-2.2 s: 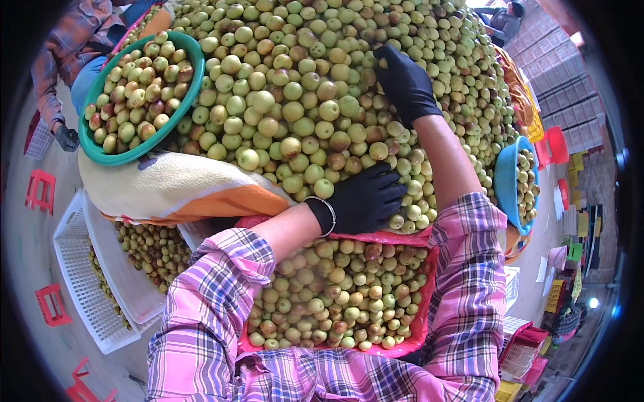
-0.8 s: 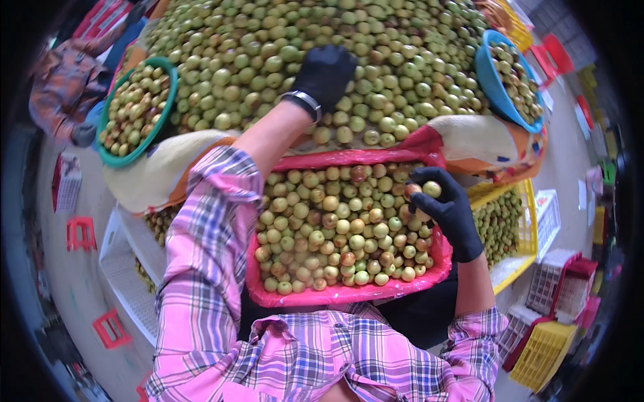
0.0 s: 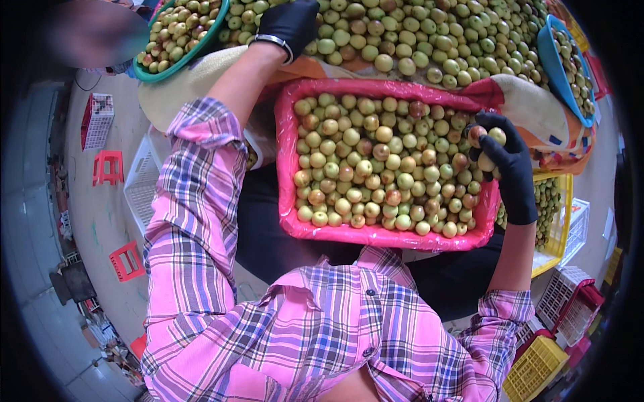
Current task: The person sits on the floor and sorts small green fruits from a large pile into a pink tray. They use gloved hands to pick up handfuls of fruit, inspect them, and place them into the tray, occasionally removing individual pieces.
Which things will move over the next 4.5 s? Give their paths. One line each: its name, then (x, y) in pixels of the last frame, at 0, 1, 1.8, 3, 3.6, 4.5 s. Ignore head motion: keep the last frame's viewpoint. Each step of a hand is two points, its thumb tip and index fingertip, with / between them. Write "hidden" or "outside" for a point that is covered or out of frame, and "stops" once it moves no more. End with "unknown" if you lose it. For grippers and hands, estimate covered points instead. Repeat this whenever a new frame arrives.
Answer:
handful of green and reddish fruits: (487, 144) (462, 140) (462, 155) hidden hidden hidden
small yellow-green fruit: hidden (327, 147) (359, 205) (350, 189) (326, 161) hidden
left hand: (316, 27)/(314, 13) (337, 168)/(341, 148) (355, 209)/(365, 197) (350, 204)/(355, 176) (329, 175)/(328, 148) (301, 142)/(305, 130)
right hand: (481, 138)/(480, 121) (449, 127)/(451, 116) (455, 141)/(461, 123) (438, 131)/(436, 112) (464, 123)/(463, 106) (472, 126)/(470, 111)

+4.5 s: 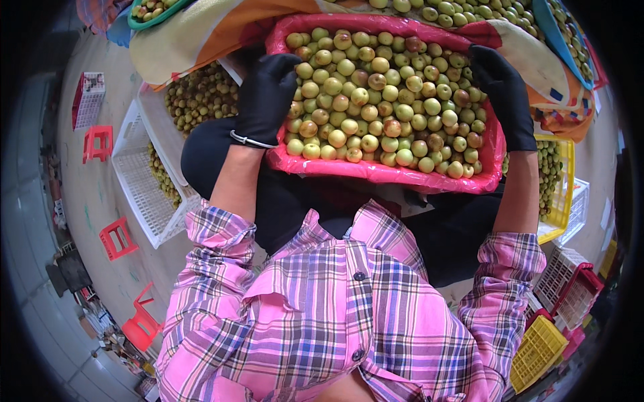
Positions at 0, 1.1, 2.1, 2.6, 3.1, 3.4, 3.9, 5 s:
left hand: (291, 74)/(296, 62) (238, 80)/(241, 66) (316, 12)/outside outside outside outside outside outside
right hand: (473, 64)/(470, 50) (403, 137)/(398, 117) (440, 17)/outside outside outside outside (448, 3)/outside (471, 136)/(481, 114)

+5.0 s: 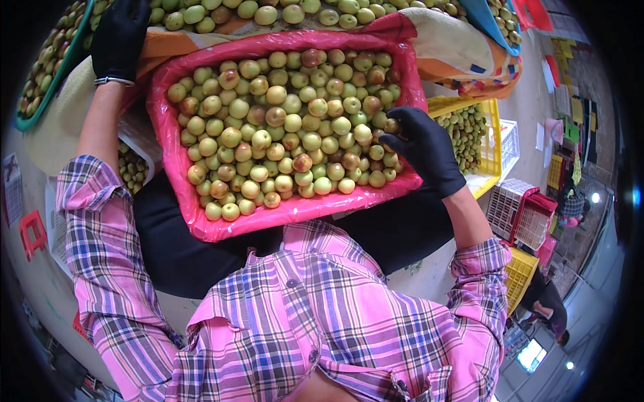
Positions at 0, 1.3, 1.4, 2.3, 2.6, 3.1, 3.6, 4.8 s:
small brownish-green fruit: (391, 127) outside outside hidden hidden hidden hidden hidden
left hand: outside (140, 7)/outside (141, 8)/outside (144, 4)/outside (143, 7)/outside (138, 17)/outside (141, 14)/outside outside
right hand: (386, 139)/(393, 114) outside outside (382, 69)/(387, 52) (438, 17)/(442, 5) outside outside outside

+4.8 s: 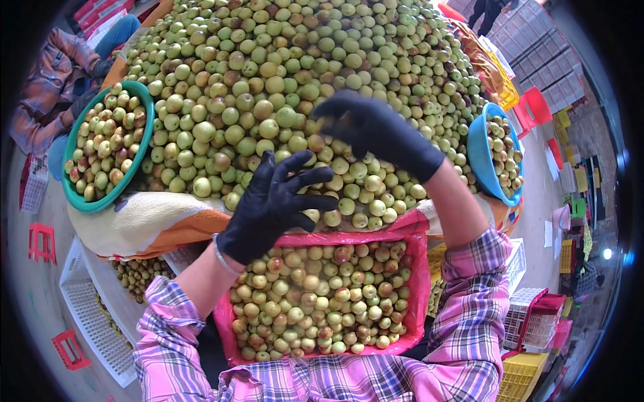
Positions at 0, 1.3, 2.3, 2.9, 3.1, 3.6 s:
small yellowish fruit: hidden (381, 211) (316, 291) (309, 336) (303, 330) (287, 332)
left hand: (277, 163)/(312, 157) (209, 157)/(210, 144) (217, 135)/(213, 136) (213, 135)/(209, 131) stops
right hand: (331, 121)/(324, 107) (356, 191)/(348, 160) (293, 285)/(290, 259) (302, 345)/(304, 324) (302, 340)/(300, 322) (295, 341)/(284, 322)

